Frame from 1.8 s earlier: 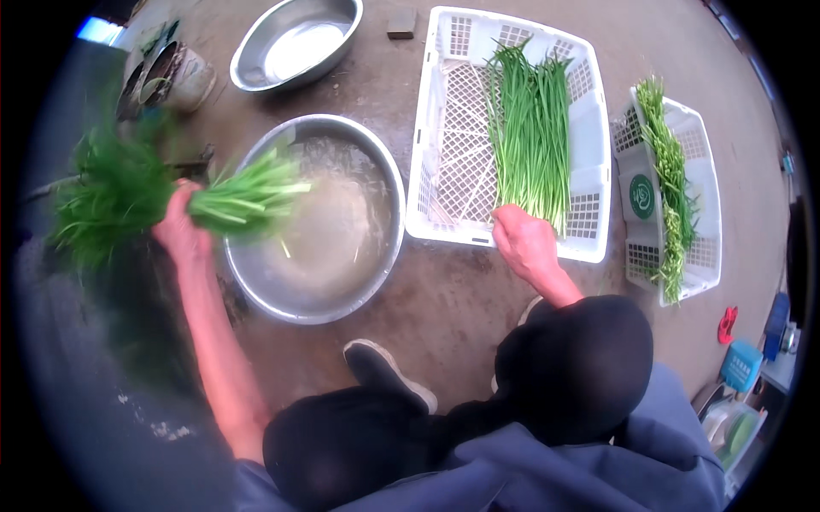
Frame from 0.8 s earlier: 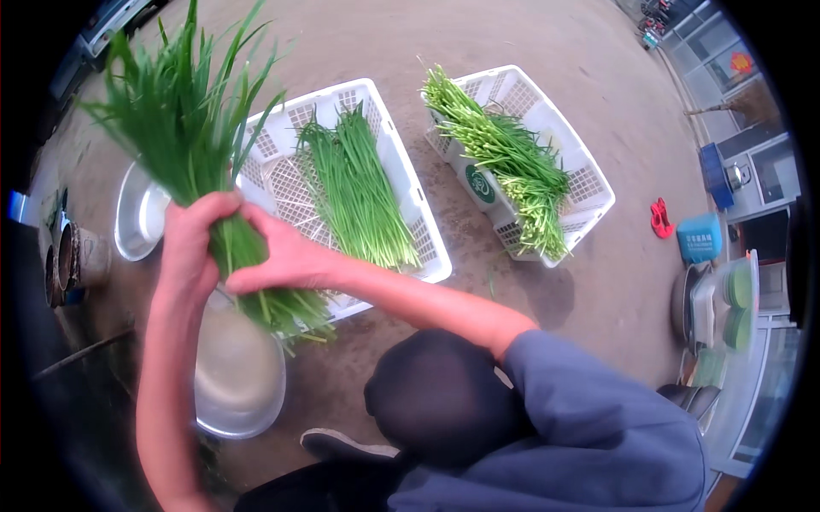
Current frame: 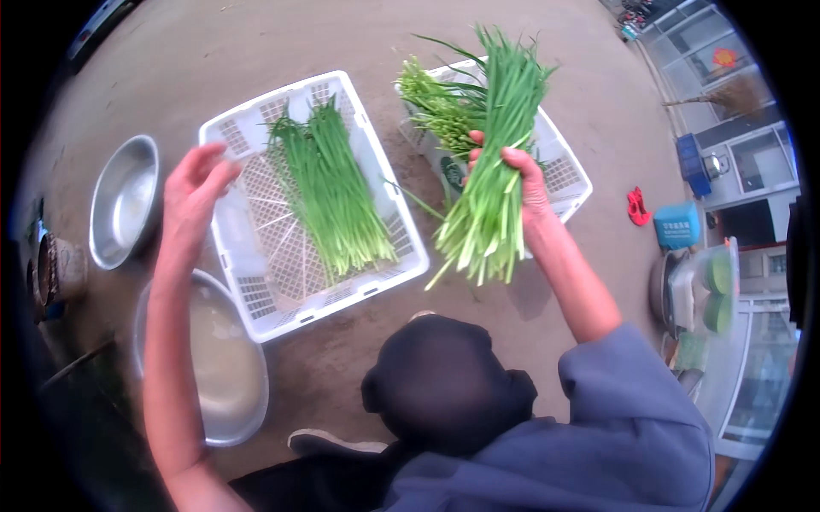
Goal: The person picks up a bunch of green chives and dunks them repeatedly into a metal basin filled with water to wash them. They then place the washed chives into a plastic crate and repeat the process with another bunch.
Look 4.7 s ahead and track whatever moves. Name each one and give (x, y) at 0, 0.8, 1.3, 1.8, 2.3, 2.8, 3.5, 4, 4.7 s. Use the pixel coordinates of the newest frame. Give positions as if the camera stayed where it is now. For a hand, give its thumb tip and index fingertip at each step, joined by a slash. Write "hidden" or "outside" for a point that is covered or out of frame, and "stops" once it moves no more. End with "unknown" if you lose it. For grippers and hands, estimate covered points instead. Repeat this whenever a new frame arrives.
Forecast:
bunch of green chives: (500, 160) (537, 197) (519, 192) (519, 192) (519, 192) (519, 192) (519, 192) (519, 192) hidden
bunch of green chives: (329, 186) (329, 186) (329, 186) (329, 186) (316, 191) (314, 199) (311, 198) (165, 233) (185, 328)
left hand: (225, 165)/(224, 149) (257, 244)/(256, 237) (284, 256)/(282, 251) (316, 239)/(306, 239) (318, 228)/(316, 228) (313, 209)/(325, 221) (313, 186)/(323, 200) (151, 214)/(173, 208) (211, 366)/(219, 365)
right hand: (506, 150)/(472, 136) (543, 186)/(536, 192) (532, 172)/(541, 152) (341, 216)/(349, 182) (337, 214)/(359, 198) (313, 228)/(324, 220) (309, 208)/(306, 208) (157, 247)/(161, 244) (225, 337)/(228, 309)

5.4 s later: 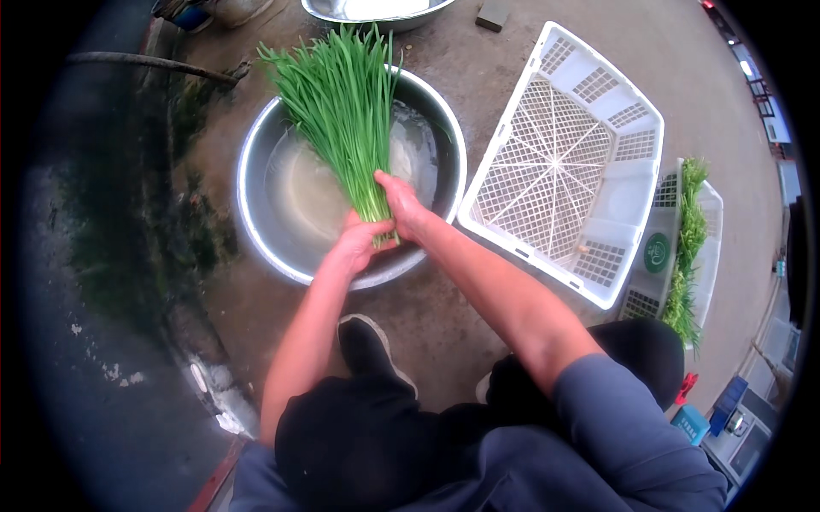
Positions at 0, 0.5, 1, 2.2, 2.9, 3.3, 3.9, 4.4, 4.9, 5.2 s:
left hand: (389, 214)/(377, 202) (386, 211)/(378, 209) (385, 225)/(378, 216) (349, 214)/(361, 208) (347, 218)/(339, 208) (360, 222)/(358, 213) (369, 234)/(362, 208) (381, 234)/(371, 214) (361, 221)/(327, 207) (337, 228)/(325, 193)
right hand: (377, 172)/(369, 182) (368, 171)/(358, 185) (373, 169)/(357, 184) (373, 176)/(372, 185) (365, 204)/(363, 191) (373, 203)/(367, 190) (374, 201)/(368, 190) (369, 198)/(369, 186) (373, 186)/(384, 175) (374, 173)/(389, 167)

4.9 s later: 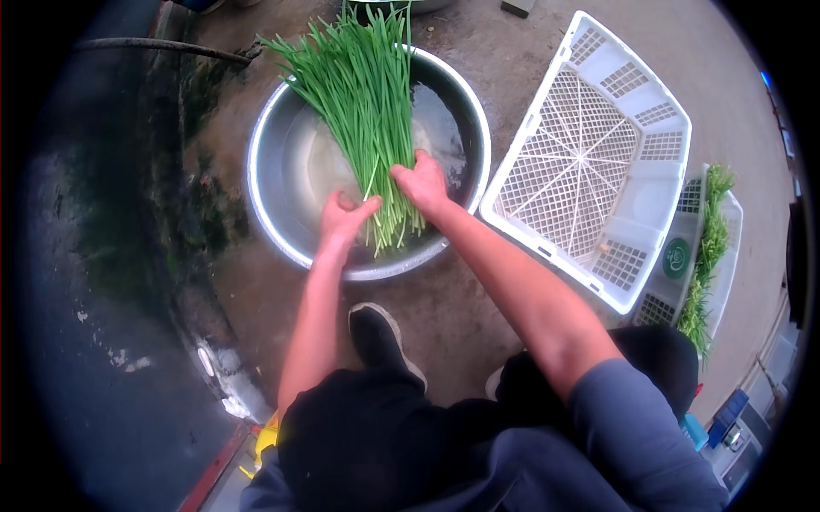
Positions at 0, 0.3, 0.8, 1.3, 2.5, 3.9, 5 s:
bunch of green chives: (370, 131) (374, 126) (356, 138) (376, 136) (366, 141) (366, 141) (364, 147)
left hand: (384, 205)/(349, 188) (359, 211)/(347, 174) (321, 145)/(343, 149) (364, 165)/(364, 160) (402, 208)/(396, 192) (371, 164)/(356, 163) (362, 241)/(348, 244)
right hand: (398, 169)/(409, 158) (400, 156)/(416, 150) (392, 160)/(389, 152) (386, 162)/(399, 147) (407, 151)/(396, 157) (389, 146)/(402, 139) (393, 164)/(400, 154)

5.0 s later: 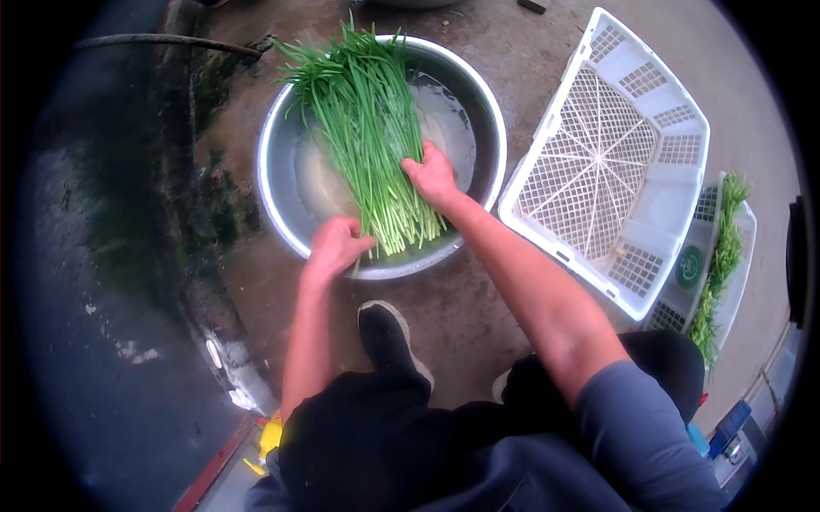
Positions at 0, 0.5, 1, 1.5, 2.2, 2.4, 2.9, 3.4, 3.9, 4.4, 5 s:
bunch of green chives: (374, 143) (377, 145) (377, 142) (380, 146) (385, 146) (376, 146) (375, 143) (275, 140) (201, 109) (326, 135) (330, 129)
left hand: (371, 239)/(357, 242) (319, 187)/(324, 197) (368, 198)/(367, 176) (364, 153)/(365, 151) (379, 114)/(377, 119) (347, 114)/(361, 124) (364, 107)/(369, 110) (286, 142)/(299, 103) (233, 89)/(224, 71) (326, 125)/(311, 113) (328, 116)/(309, 101)
right hand: (403, 161)/(410, 150) (415, 160)/(424, 150) (404, 166)/(411, 151) (401, 167)/(402, 154) (377, 153)/(382, 151) (371, 158)/(373, 155) (354, 149)/(359, 139) (320, 187)/(312, 157) (317, 143)/(330, 88) (550, 134)/(545, 108) (594, 250)/(598, 240)

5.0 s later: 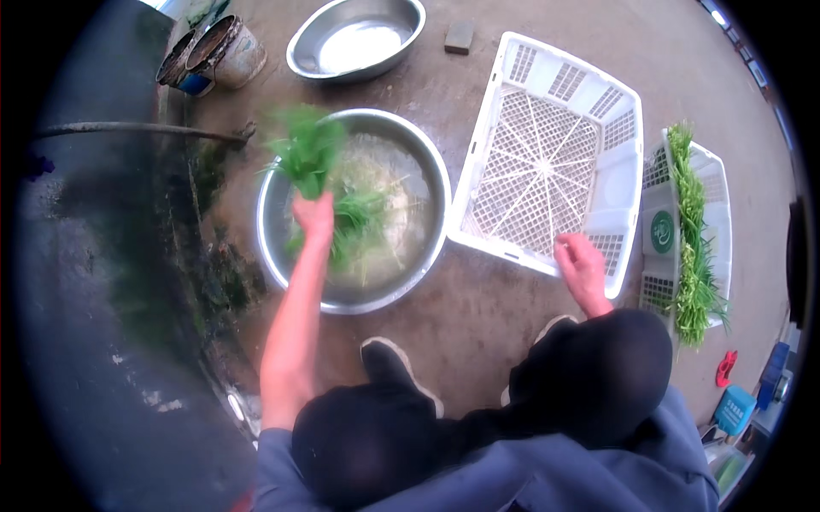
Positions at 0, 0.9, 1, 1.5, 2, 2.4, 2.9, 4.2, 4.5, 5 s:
bunch of green chives: (323, 192) (285, 167) (230, 149) (316, 191) (190, 145) (172, 155) (191, 130) (670, 180) (732, 245) (702, 289)
left hand: (320, 182)/(304, 172) (296, 154)/(283, 150) (248, 130)/(237, 126) (317, 186)/(303, 177) (202, 121)/(196, 118) (172, 129)/(171, 129) (197, 111)/(192, 107) (644, 109)/(613, 73) (510, 142)/(504, 136) (474, 144)/(460, 135)
right hand: (563, 247)/(564, 237) (569, 251)/(569, 247) (572, 251)/(571, 248) (563, 251)/(563, 247) (565, 251)/(565, 249) (566, 251)/(566, 250) (568, 245)/(565, 241) (666, 162)/(647, 142) (746, 215)/(732, 206) (717, 272)/(707, 268)

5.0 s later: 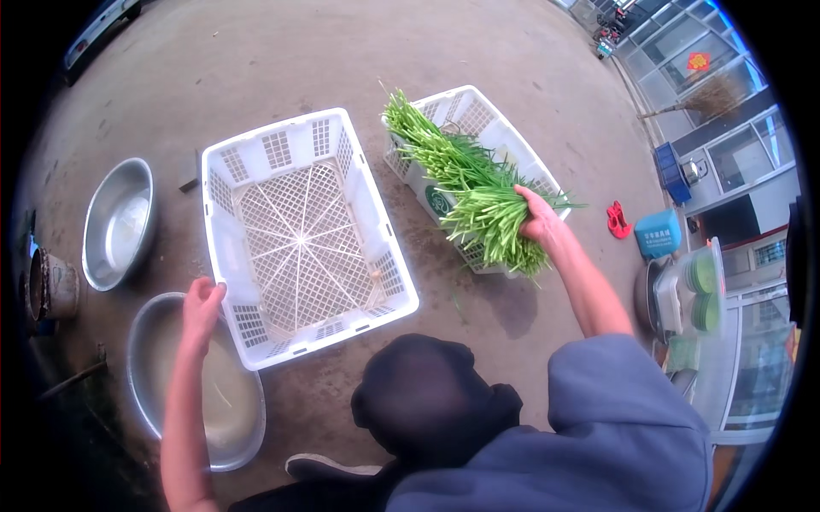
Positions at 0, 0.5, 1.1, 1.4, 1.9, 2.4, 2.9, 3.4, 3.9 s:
bunch of green chives: (506, 215) (503, 219) (503, 219) (500, 229) (495, 242) (533, 304) (544, 343) (557, 347) (562, 345)
white plastic crate with green logo: (474, 177) (474, 177) (474, 181) (475, 184) (487, 197) (510, 250) (535, 282) (543, 294) (550, 298)
left hand: (221, 286)/(212, 281) (238, 300)/(236, 289) (238, 304)/(238, 288) (237, 305)/(233, 284) (231, 302)/(229, 281) (231, 297)/(232, 277) (235, 301)/(232, 281) (232, 304)/(230, 282) (227, 305)/(227, 282)
right hand: (514, 186)/(502, 191) (562, 212)/(579, 200) (531, 230)/(515, 237) (527, 243)/(512, 243) (531, 269)/(519, 264) (562, 324)/(546, 321) (566, 367)/(560, 369) (577, 371)/(574, 375) (568, 402)/(551, 398)

